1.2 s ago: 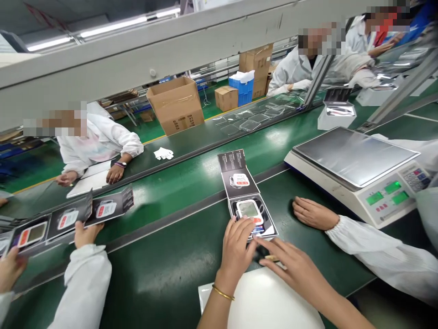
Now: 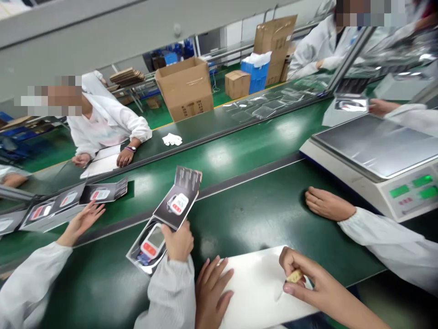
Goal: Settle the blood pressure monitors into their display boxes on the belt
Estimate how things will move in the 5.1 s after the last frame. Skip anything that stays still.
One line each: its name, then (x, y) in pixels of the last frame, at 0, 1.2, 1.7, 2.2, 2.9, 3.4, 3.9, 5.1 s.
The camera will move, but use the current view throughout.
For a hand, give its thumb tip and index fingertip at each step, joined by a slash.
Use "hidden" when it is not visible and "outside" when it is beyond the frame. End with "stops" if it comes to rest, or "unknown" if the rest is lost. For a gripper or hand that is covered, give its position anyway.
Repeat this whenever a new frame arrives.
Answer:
blood pressure monitor in open display box: (349, 108) (349, 108) (349, 108) (349, 108) (276, 203) (266, 204) (182, 223) hidden
small yellowish stick tool: (294, 277) hidden hidden hidden (301, 229) (285, 248) (263, 271) hidden
right hand: (282, 282)/(294, 282) (358, 198)/(329, 207) (437, 131)/(365, 150) (306, 238)/(290, 233) (288, 227)/(296, 230) (278, 249)/(271, 225) (253, 270)/(259, 273) (342, 167)/(340, 165)

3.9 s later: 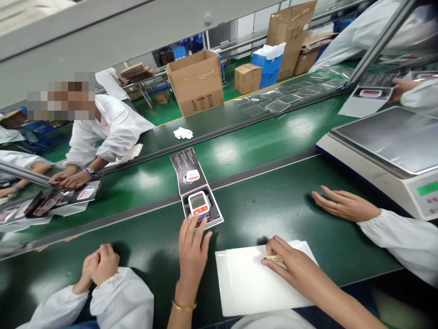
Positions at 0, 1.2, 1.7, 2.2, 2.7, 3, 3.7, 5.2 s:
blood pressure monitor in open display box: (201, 207) hidden hidden hidden (101, 181) stops
blood pressure monitor in open display box: (368, 99) (368, 99) (368, 99) (280, 192) (273, 193) (271, 192) (212, 210) (164, 162)
blood pressure monitor in open display box: hidden hidden outside outside outside outside outside (287, 195)
small yellowish stick tool: (275, 260) hidden hidden (360, 238) (310, 215) (301, 209) (323, 248) (308, 217)
right hand: (265, 258)/(271, 261) (363, 161)/(362, 158) (334, 174)/(317, 169) (342, 229)/(348, 238) (297, 216)/(306, 219) (289, 207)/(294, 210) (314, 247)/(317, 253) (312, 217)/(306, 219)

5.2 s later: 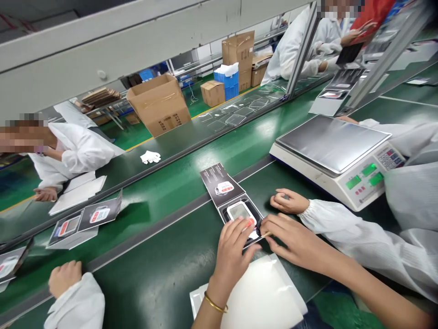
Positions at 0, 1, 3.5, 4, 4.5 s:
blood pressure monitor in open display box: (242, 218) (76, 213) stops
small yellowish stick tool: (266, 236) (294, 279) hidden hidden hidden
left hand: (260, 248)/(255, 226) (278, 310)/(279, 279) (233, 275)/(222, 257) unknown
right hand: (268, 235)/(265, 239) (285, 281)/(291, 285) unknown

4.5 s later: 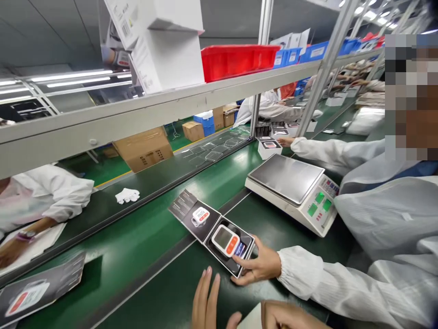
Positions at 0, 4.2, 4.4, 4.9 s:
blood pressure monitor in open display box: (270, 147) (270, 147) (270, 147) (221, 260)
right hand: (241, 274)/(247, 276) (271, 205)/(266, 209) (246, 236)/(244, 240) (263, 283)/(271, 285)

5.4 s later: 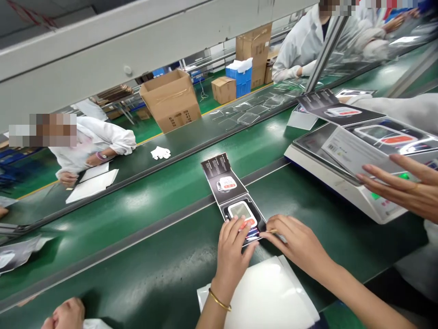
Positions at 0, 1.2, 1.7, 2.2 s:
blood pressure monitor in open display box: (243, 219) (183, 246) stops
blood pressure monitor in open display box: (380, 148) (380, 148) (260, 208) (257, 210)
small yellowish stick tool: (271, 232) hidden (325, 249) (287, 225)
left hand: (254, 241)/(252, 225) (280, 320)/(277, 278) (277, 251)/(271, 227) (268, 232)/(271, 221)
right hand: (266, 234)/(270, 236) (300, 308)/(307, 308) (308, 257)/(317, 257) (277, 229)/(279, 229)

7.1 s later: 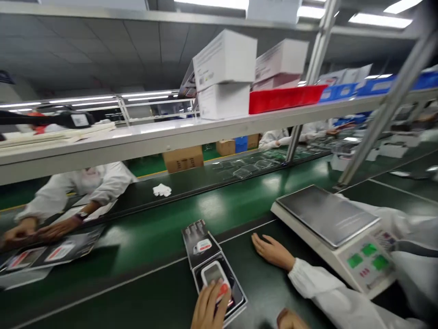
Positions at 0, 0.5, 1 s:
blood pressure monitor in open display box: hidden (213, 282) (184, 297)
small yellowish stick tool: hidden (235, 308) outside
right hand: (248, 268)/(246, 269) (229, 308)/(233, 311) outside/(251, 310)

